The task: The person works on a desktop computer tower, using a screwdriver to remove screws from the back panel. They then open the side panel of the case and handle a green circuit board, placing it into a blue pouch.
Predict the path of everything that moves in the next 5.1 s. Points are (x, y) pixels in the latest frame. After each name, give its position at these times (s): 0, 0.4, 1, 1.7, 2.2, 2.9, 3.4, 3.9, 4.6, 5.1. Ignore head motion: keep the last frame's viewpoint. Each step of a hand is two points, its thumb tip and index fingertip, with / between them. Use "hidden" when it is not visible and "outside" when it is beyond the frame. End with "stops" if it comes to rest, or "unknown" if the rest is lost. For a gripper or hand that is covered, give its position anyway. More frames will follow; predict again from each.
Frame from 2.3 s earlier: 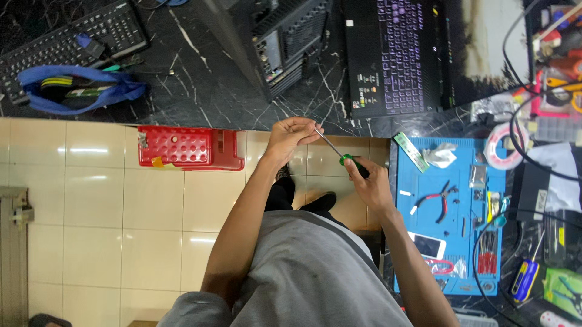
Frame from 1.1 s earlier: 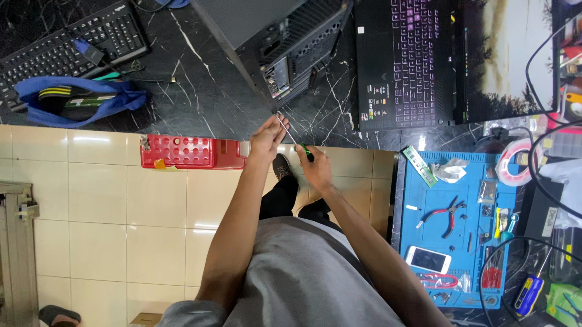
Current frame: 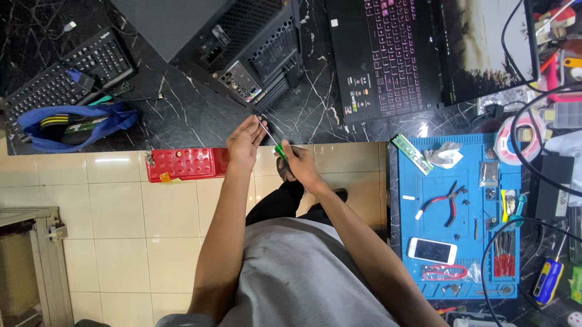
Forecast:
left hand: (257, 119)/(255, 116) (264, 122)/(266, 117) (263, 119)/(265, 119) (268, 119)/(267, 120) (260, 118)/(261, 119) (261, 114)/(259, 116) (263, 116)/(264, 114) (263, 118)/(265, 114) (269, 116)/(263, 119) (265, 122)/(266, 115)
right hand: (281, 141)/(279, 155) (279, 142)/(272, 157) (294, 153)/(286, 161) (296, 149)/(293, 162) (288, 146)/(285, 163) (279, 150)/(287, 147) (288, 146)/(284, 150) (290, 154)/(282, 160) (293, 150)/(285, 156) (290, 146)/(283, 158)

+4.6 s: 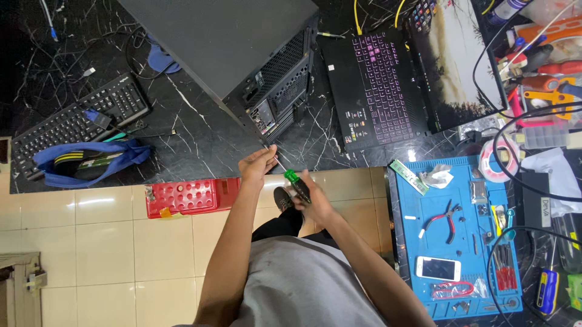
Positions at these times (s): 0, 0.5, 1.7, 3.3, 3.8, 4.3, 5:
green and black screwdriver: (289, 174) (292, 173) (313, 120) stops
black desktop computer tower: (236, 50) (236, 50) (236, 50) outside outside outside outside
left hand: (277, 146)/(271, 150) (274, 152)/(273, 146) (291, 154)/(286, 152) (213, 107)/(175, 90) (65, 83)/(52, 48) (19, 19)/outside (108, 80)/(85, 70)
right hand: (301, 177)/(293, 182) (300, 171)/(294, 184) (311, 139)/(320, 124) outside outside outside outside

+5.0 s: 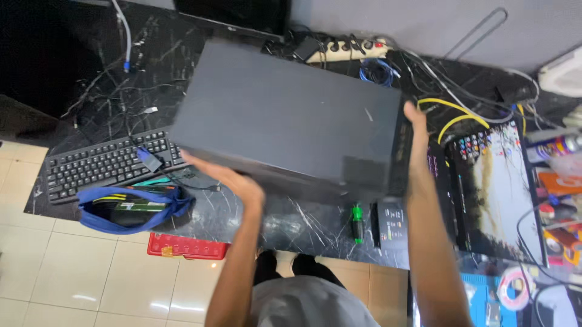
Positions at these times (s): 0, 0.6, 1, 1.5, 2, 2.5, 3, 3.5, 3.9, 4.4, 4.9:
black desktop computer tower: (296, 123) (354, 126) (325, 122) (329, 161) stops
screwdriver with dark grey-green handle: hidden (404, 129) (386, 128) (414, 91) (534, 314) outside outside outside outside outside outside
left hand: (216, 169)/(196, 154) (273, 99)/(291, 97) (264, 169)/(273, 169) (284, 242)/(283, 244) (416, 301)/(426, 284) outside outside outside outside outside outside
right hand: (405, 106)/(397, 101) (357, 221)/(381, 218) (375, 137)/(379, 129) (405, 105)/(409, 101) (505, 285)/(523, 278) outside outside outside outside outside outside

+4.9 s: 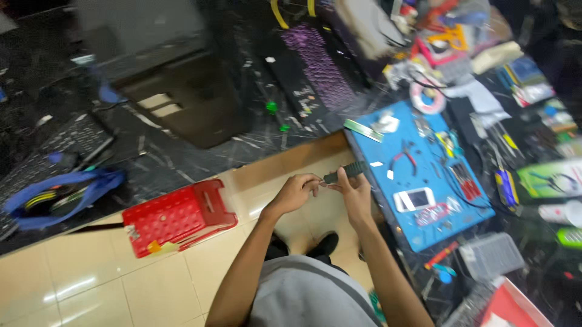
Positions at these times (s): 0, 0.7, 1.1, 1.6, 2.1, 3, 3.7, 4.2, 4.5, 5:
green and black screwdriver: (271, 107) (271, 107) (276, 111) (297, 124) (319, 137) (324, 143) (410, 79) (416, 71) (419, 55) (419, 52)
screwdriver with dark grey-green handle: (335, 177) (297, 157) (328, 129) (336, 119) (345, 143) (376, 151) hidden hidden hidden hidden
left hand: (319, 181)/(325, 186) (283, 141)/(287, 143) (290, 111)/(268, 110) (298, 129)/(296, 127) (320, 139)/(314, 142) (327, 142)/(319, 147) (418, 86)/(410, 69) (421, 81)/(411, 65) (425, 67)/(417, 49) (427, 59)/(417, 47)
right hand: (342, 169)/(343, 169) (300, 166)/(307, 174) (322, 139)/(329, 147) (331, 124)/(333, 135) (337, 150)/(338, 155) (365, 161)/(369, 157) (481, 31)/(484, 35) (455, 1)/(458, 8) (443, 28)/(443, 35) (462, 14)/(456, 20)

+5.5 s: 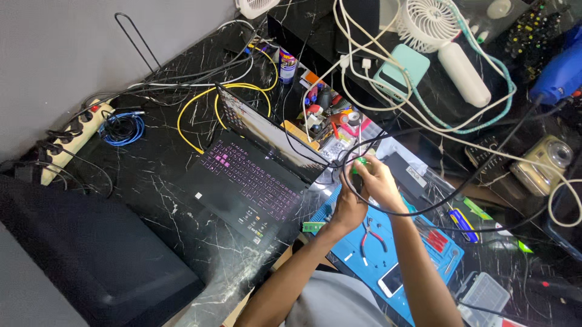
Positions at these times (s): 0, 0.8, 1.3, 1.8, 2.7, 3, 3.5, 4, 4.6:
green and black screwdriver: (359, 163) (359, 232) (363, 234) (347, 212) stops
green RAM stick with black chips: (316, 227) (316, 227) (316, 227) (316, 227) (323, 225) (321, 235) (420, 316) outside (312, 272)
crumpled white tissue: (339, 212) (339, 212) (332, 201) (326, 204) (317, 201) stops
left hand: (369, 181)/(353, 162) (335, 236)/(329, 212) (332, 212)/(336, 205) (329, 221)/(332, 208) (320, 239)/(307, 219) (314, 243)/(301, 228) (415, 321)/(403, 294) outside/(417, 305) (291, 285)/(275, 277)
right hand: (353, 163)/(353, 159) (351, 232)/(358, 227) (359, 237)/(363, 228) (347, 217)/(353, 205) (338, 235)/(346, 231) (349, 240)/(351, 241) outside outside (337, 287)/(340, 286)

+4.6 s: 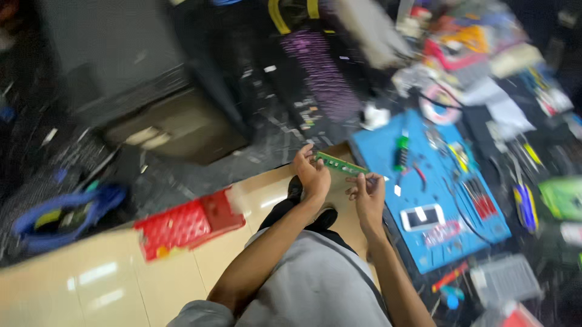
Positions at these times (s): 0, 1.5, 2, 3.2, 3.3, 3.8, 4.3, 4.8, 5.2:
green RAM stick with black chips: (342, 166) (96, 210) (85, 184) (70, 200) (69, 192) (69, 184) (67, 184) (50, 188) (41, 193)
green RAM stick with white labels: hidden (42, 221) (78, 212) outside outside (10, 193) (7, 202) (7, 200) (1, 199)
left hand: (320, 161)/(309, 147) (67, 227)/(44, 234) (62, 224)/(51, 229) outside outside outside outside outside outside
right hand: (361, 175)/(365, 178) (104, 202)/(112, 200) (88, 180)/(95, 180) (78, 189)/(88, 186) (76, 180)/(85, 177) (79, 168)/(84, 164) (77, 169)/(83, 164) (56, 171)/(63, 165) (46, 172)/(52, 167)

